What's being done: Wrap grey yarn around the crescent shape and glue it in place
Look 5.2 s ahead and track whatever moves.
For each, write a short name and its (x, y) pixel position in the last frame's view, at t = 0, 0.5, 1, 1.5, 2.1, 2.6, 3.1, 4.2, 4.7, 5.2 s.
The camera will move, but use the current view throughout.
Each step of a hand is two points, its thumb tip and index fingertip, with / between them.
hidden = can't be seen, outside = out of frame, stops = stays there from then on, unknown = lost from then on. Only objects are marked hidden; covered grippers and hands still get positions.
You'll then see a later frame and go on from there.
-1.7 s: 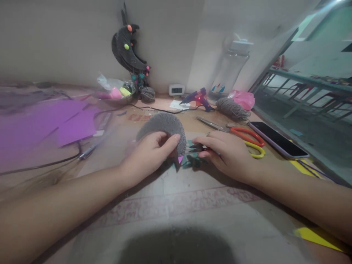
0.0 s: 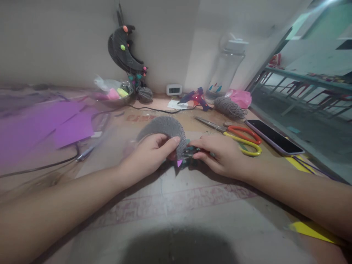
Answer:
small black thread snips: (192, 150) (191, 152) (192, 152) (192, 152) (192, 151) (188, 156) (187, 156) (187, 156) (190, 154) (188, 157)
right hand: (193, 156)/(188, 148) (193, 156)/(188, 148) (194, 157)/(189, 148) (192, 157)/(188, 149) (193, 156)/(188, 149) (189, 160)/(187, 153) (189, 162)/(187, 154) (189, 160)/(188, 154) (192, 157)/(188, 150) (190, 160)/(188, 153)

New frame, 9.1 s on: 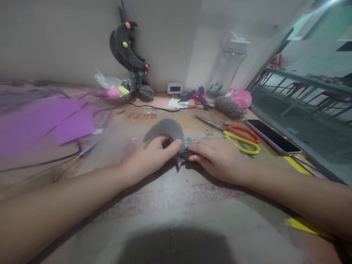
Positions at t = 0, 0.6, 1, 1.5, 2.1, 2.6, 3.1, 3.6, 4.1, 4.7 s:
grey yarn-wrapped crescent: (172, 128) (172, 128) (172, 129) (173, 127) (182, 122) (183, 120) (181, 123) (177, 128) (177, 128) (180, 128)
small black thread snips: (188, 153) (186, 155) (186, 155) (198, 138) (206, 134) (208, 133) (207, 134) (201, 139) (202, 140) (204, 139)
left hand: (181, 140)/(171, 156) (181, 140)/(170, 157) (180, 142)/(170, 156) (181, 137)/(173, 154) (189, 146)/(182, 156) (176, 133)/(175, 144) (178, 136)/(179, 143) (184, 141)/(177, 153) (187, 147)/(175, 158) (186, 143)/(177, 157)
right hand: (190, 157)/(189, 151) (188, 160)/(188, 152) (189, 161)/(190, 153) (195, 144)/(191, 138) (190, 141)/(191, 141) (192, 140)/(193, 140) (192, 141)/(191, 143) (188, 145)/(190, 149) stops

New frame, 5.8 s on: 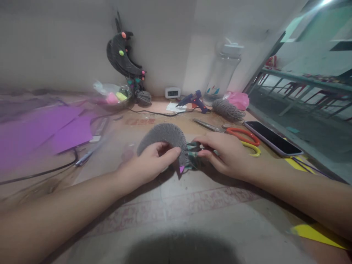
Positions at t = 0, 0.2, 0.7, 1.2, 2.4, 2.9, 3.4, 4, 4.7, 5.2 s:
grey yarn-wrapped crescent: (172, 134) (171, 134) (172, 135) (172, 135) (178, 135) (180, 135) (180, 137) (180, 130) stops
small black thread snips: (195, 147) (194, 146) (193, 147) (194, 147) (202, 147) (202, 144) (202, 149) (203, 145) (197, 150) (196, 154)
left hand: (181, 149)/(177, 157) (180, 148)/(176, 159) (181, 148)/(175, 160) (181, 148)/(175, 161) (186, 156)/(179, 164) (186, 156)/(181, 163) (188, 155)/(178, 164) (188, 156)/(180, 162) (186, 156)/(178, 168) (182, 154)/(175, 166)
right hand: (199, 150)/(192, 144) (196, 150)/(191, 146) (196, 152)/(191, 146) (196, 152)/(192, 148) (188, 154)/(190, 159) (188, 155)/(190, 157) (186, 159)/(191, 163) (190, 151)/(193, 157) (201, 152)/(197, 147) (201, 155)/(197, 151)

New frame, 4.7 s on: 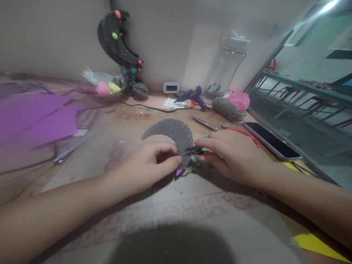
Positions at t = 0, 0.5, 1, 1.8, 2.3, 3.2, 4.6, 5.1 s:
small black thread snips: (195, 150) (194, 155) (195, 157) (194, 158) stops
right hand: (200, 153)/(195, 147) (200, 157)/(195, 151) (200, 158)/(195, 153) (198, 160)/(196, 156) (198, 160)/(195, 157) (197, 163)/(194, 156) stops

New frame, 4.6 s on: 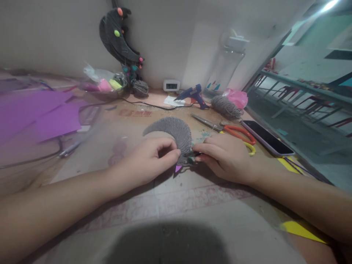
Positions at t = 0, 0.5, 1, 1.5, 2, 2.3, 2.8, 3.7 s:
small black thread snips: (193, 155) (192, 155) (193, 155) (193, 155) (192, 156) (192, 155) (202, 149) (204, 143)
left hand: (179, 151)/(171, 164) (179, 153)/(171, 166) (179, 152)/(171, 165) (179, 151)/(171, 164) (179, 152)/(171, 166) (180, 152)/(172, 166) (181, 151)/(173, 165) (185, 157)/(175, 167)
right hand: (196, 156)/(193, 151) (195, 157)/(192, 153) (197, 156)/(193, 153) (195, 159)/(193, 153) (194, 158)/(192, 154) (197, 157)/(192, 153) (188, 154)/(192, 160) (189, 156)/(193, 157)

